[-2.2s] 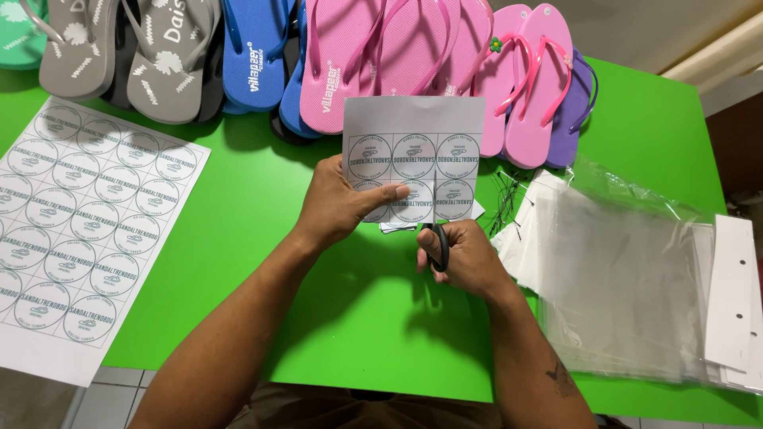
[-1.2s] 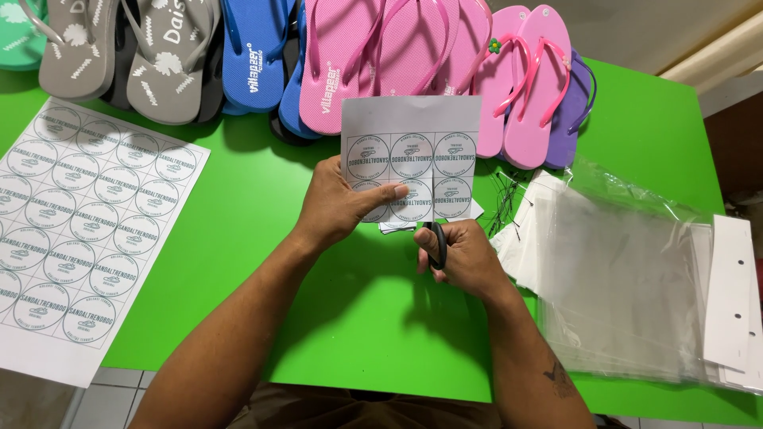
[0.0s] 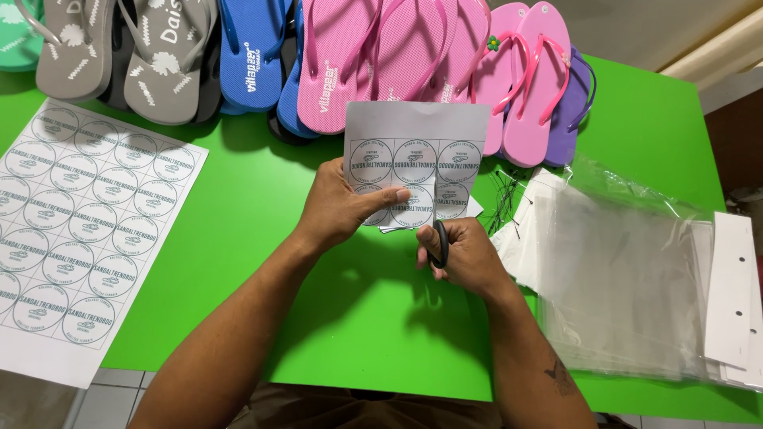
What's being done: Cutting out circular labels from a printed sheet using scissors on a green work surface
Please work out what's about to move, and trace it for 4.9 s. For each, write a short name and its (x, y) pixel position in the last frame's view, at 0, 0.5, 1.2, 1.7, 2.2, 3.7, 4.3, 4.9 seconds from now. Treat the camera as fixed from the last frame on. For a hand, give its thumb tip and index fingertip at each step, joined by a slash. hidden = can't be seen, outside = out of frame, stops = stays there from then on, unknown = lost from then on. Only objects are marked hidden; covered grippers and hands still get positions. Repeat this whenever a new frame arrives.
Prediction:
small printed label sheet: (412, 164) (409, 164) (409, 165) (416, 169) (416, 169) (418, 175) stops
left hand: (409, 196)/(397, 183) (409, 196)/(396, 182) (411, 197)/(396, 181) (414, 202)/(401, 185) (413, 201)/(400, 185) (418, 209)/(405, 194) (416, 206)/(403, 192) (419, 211)/(406, 196)

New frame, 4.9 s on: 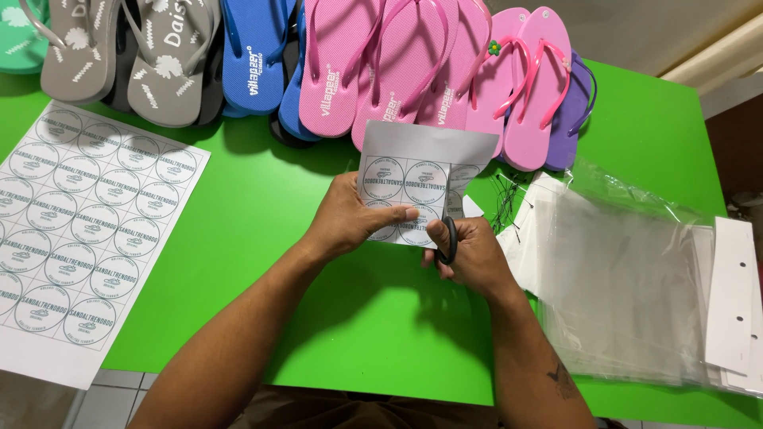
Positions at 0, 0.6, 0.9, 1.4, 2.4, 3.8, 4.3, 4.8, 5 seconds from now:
small printed label sheet: (417, 184) (417, 185) (417, 185) (410, 187) (407, 199) (405, 204) (404, 204) (404, 212) (404, 211)
left hand: (419, 215)/(406, 200) (421, 216)/(408, 201) (421, 215)/(408, 202) (417, 207)/(403, 197) (417, 219)/(403, 204) (415, 225)/(403, 209) (415, 224)/(403, 207) (416, 233)/(404, 214) (415, 231)/(403, 213)

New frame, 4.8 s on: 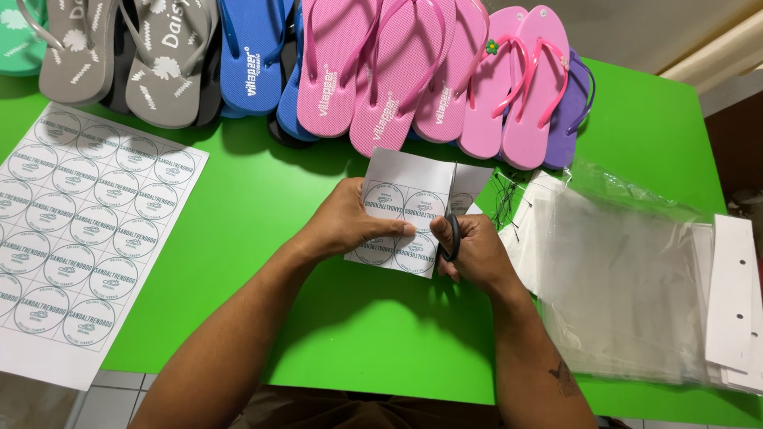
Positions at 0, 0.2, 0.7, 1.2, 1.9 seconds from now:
black-handled scissors: (451, 218) (452, 217) (451, 218) (454, 212) (505, 197)
small printed label sheet: (402, 212) (402, 211) (400, 210) (395, 205) (311, 164)
narrow paper label strip: (467, 197) (469, 196) (464, 197) (439, 233) (439, 233)
bunch of black tag strings: (504, 198) (504, 198) (504, 198) (504, 198) (536, 176)
left hand: (414, 232)/(402, 213) (413, 230)/(401, 213) (414, 231)/(402, 212) (405, 214)/(404, 202) (287, 155)/(268, 111)
right hand: (429, 214)/(443, 261) (431, 213)/(445, 260) (430, 211)/(443, 262) (433, 205)/(431, 251) (490, 184)/(457, 219)

